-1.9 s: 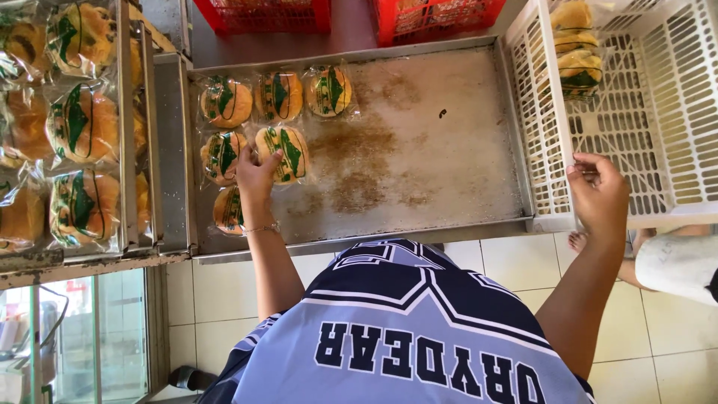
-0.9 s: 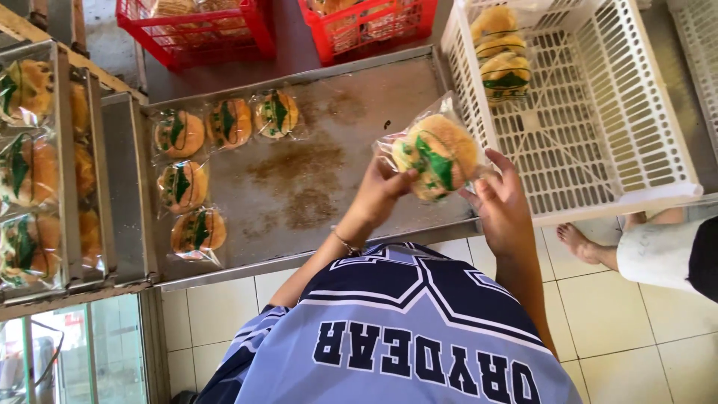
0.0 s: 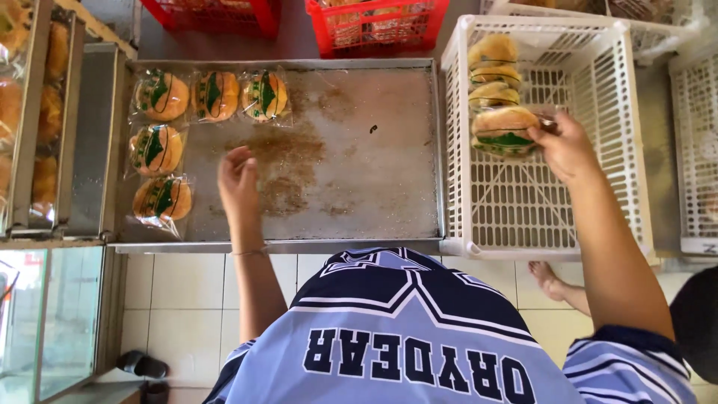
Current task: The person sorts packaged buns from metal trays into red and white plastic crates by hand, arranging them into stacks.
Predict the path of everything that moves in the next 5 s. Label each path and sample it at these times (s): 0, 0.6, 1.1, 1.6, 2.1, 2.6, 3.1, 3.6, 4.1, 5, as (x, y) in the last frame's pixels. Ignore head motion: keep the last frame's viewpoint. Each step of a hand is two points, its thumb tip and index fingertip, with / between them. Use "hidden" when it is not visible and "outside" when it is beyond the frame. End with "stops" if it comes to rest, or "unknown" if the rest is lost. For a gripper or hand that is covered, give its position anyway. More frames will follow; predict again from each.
wrapped bun with green label: (505, 130) (492, 127) (502, 116) stops
wrapped bun with green label: (163, 199) (153, 205) (169, 193) (170, 200) (255, 179) (340, 202) (354, 208) (382, 184) (565, 132) (507, 138)
left hand: (255, 159)/(249, 148) (175, 179)/(152, 175) (184, 183)/(136, 190) (191, 216)/(142, 195) (267, 210)/(229, 154) (335, 222)/(319, 175) (336, 177)/(352, 181) (339, 168)/(365, 159) (331, 160)/(352, 151) (317, 166)/(334, 159)
right hand: (531, 127)/(530, 112) (510, 131)/(531, 112) (544, 144)/(555, 128) (525, 187)/(527, 174) (378, 209)/(379, 191) (348, 207)/(344, 198) (372, 202)/(363, 192) (422, 192)/(407, 186) (641, 134)/(619, 114) (537, 118)/(534, 115)

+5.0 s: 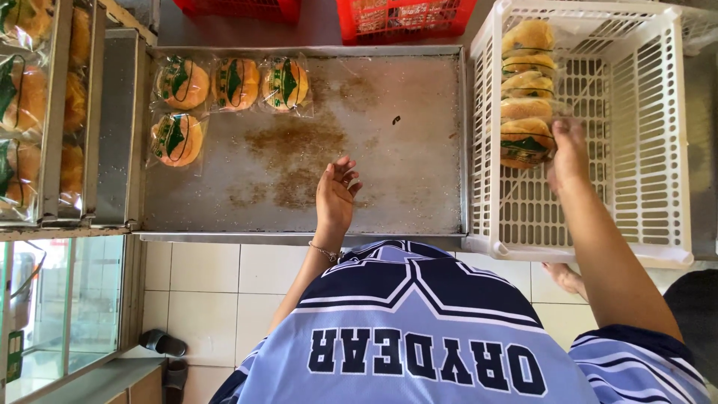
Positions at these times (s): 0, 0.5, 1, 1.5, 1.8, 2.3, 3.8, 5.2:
wrapped bun with green label: (285, 85) (285, 85) (288, 84) (307, 108) (331, 140) (366, 155) (521, 161) (521, 161)
wrapped bun with green label: (236, 84) (236, 84) (236, 84) (236, 84) (236, 84) (236, 84) (236, 84) (335, 118)
left hand: (328, 168)/(345, 160) (300, 141)/(305, 143) (262, 90)/(257, 71) (294, 90)/(282, 82) (308, 131)/(293, 114) (318, 149)/(328, 122) (500, 155)/(505, 141) (341, 137)/(327, 102)
right hand: (559, 121)/(556, 117) (623, 104)/(612, 99) (419, 152)/(422, 124) (309, 184)/(314, 164) (342, 161)/(346, 149) (388, 181)/(386, 177) (552, 172)/(568, 157) (350, 188)/(350, 172)

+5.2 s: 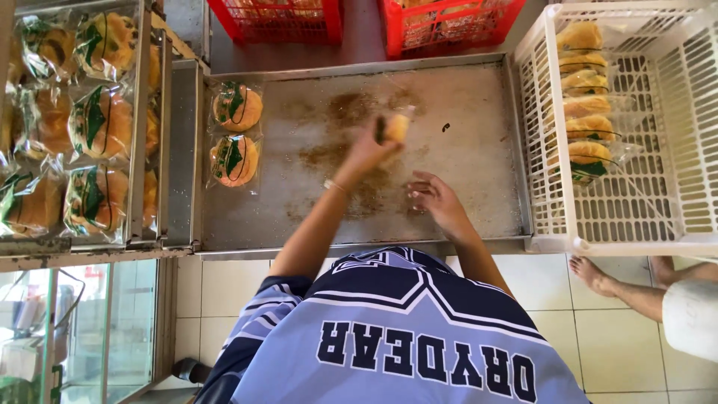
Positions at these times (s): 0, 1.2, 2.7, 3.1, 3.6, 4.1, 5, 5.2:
wrapped bun with green label: (392, 129) (530, 176) (585, 186) (598, 180) stops
wrapped bun with green label: (234, 160) (234, 160) (234, 160) (234, 160) (235, 150) (237, 147) (270, 154) (301, 133)
left hand: (402, 146)/(383, 115) (484, 168)/(489, 165) (582, 171)/(592, 153) (424, 134)/(423, 111) (238, 140)/(201, 132) (260, 155)/(218, 138) (265, 141)/(252, 138) (289, 120)/(279, 115)
right hand: (416, 194)/(412, 179) (575, 182)/(557, 164) (604, 198)/(620, 178) (629, 184)/(647, 162) (576, 162)/(588, 139) (484, 195)/(487, 177) (446, 203)/(446, 185) (449, 206)/(448, 189)

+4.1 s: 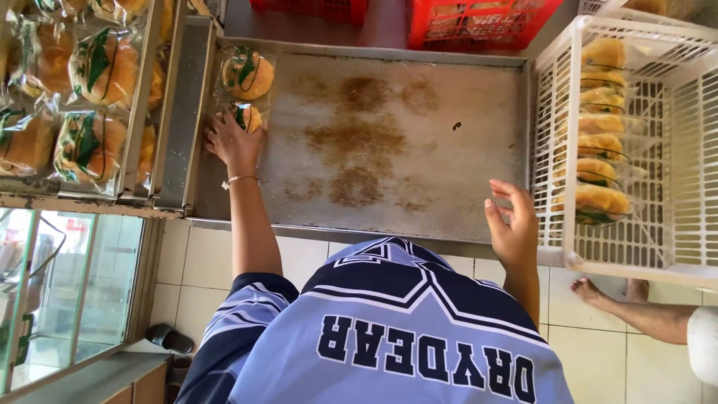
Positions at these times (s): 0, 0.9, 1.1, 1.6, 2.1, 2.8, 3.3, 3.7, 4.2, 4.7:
wrapped bun with green label: (243, 119) (276, 130) (311, 113) (521, 169) (670, 215) (639, 227) (623, 227) stops
wrapped bun with green label: (248, 74) (248, 74) (248, 74) (248, 74) (248, 74) (248, 74) (248, 74) (248, 74) (257, 73) (266, 73)
left hand: (266, 130)/(225, 107) (273, 116)/(260, 112) (301, 98)/(291, 91) (485, 150)/(488, 142) (624, 222)/(640, 172) (619, 218)/(613, 213) (591, 207)/(599, 209) (572, 165)/(588, 145) (299, 87)/(265, 64) (293, 89)/(257, 57)
right hand: (488, 202)/(493, 184) (449, 205)/(451, 187) (451, 208)/(452, 191) (537, 205)/(526, 186) (692, 235)/(693, 219) (672, 233)/(672, 227) (654, 231)/(655, 225) (656, 235)/(666, 222) (673, 236)/(677, 227) (694, 240)/(695, 233)

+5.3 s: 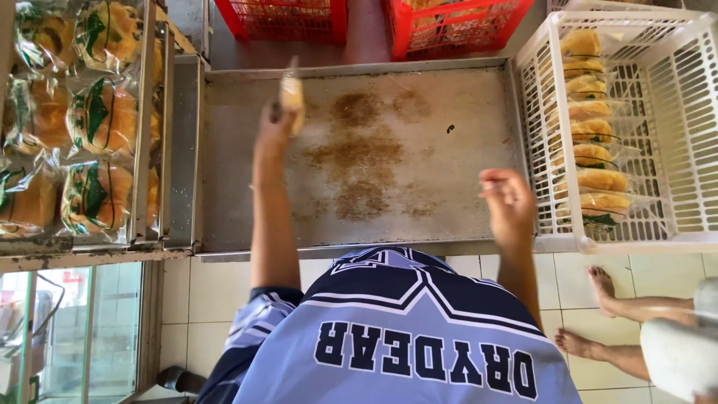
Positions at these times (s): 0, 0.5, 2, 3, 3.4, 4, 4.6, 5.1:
wrapped bun with green label: (292, 102) (448, 153) (654, 211) (599, 227) (611, 226) (600, 224) stops
left hand: (295, 108)/(280, 99) (449, 173)/(445, 152) (631, 213)/(642, 176) (603, 209)/(599, 201) (590, 194)/(587, 194) (595, 182)/(580, 147) (574, 184)/(555, 137) (569, 183)/(552, 138)
right hand: (485, 183)/(486, 175) (427, 202)/(458, 165) (654, 235)/(642, 214) (632, 227)/(613, 217) (634, 199)/(627, 198) (617, 196)/(618, 184) (617, 166)/(626, 163) (605, 179)/(605, 170)

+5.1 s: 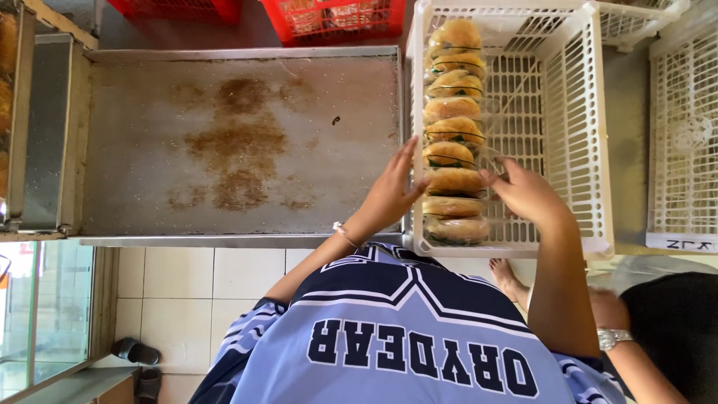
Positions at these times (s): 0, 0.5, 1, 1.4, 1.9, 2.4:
left hand: (429, 180)/(410, 131) (210, 169)/(173, 154) (146, 221)/(95, 230) (140, 235)/(110, 222) (138, 233)/(116, 218) (132, 232)/(113, 214)
right hand: (479, 174)/(495, 163) (454, 192)/(455, 177) (385, 181)/(405, 156) (407, 175)/(408, 147) (412, 166)/(401, 144) (404, 178)/(387, 161)

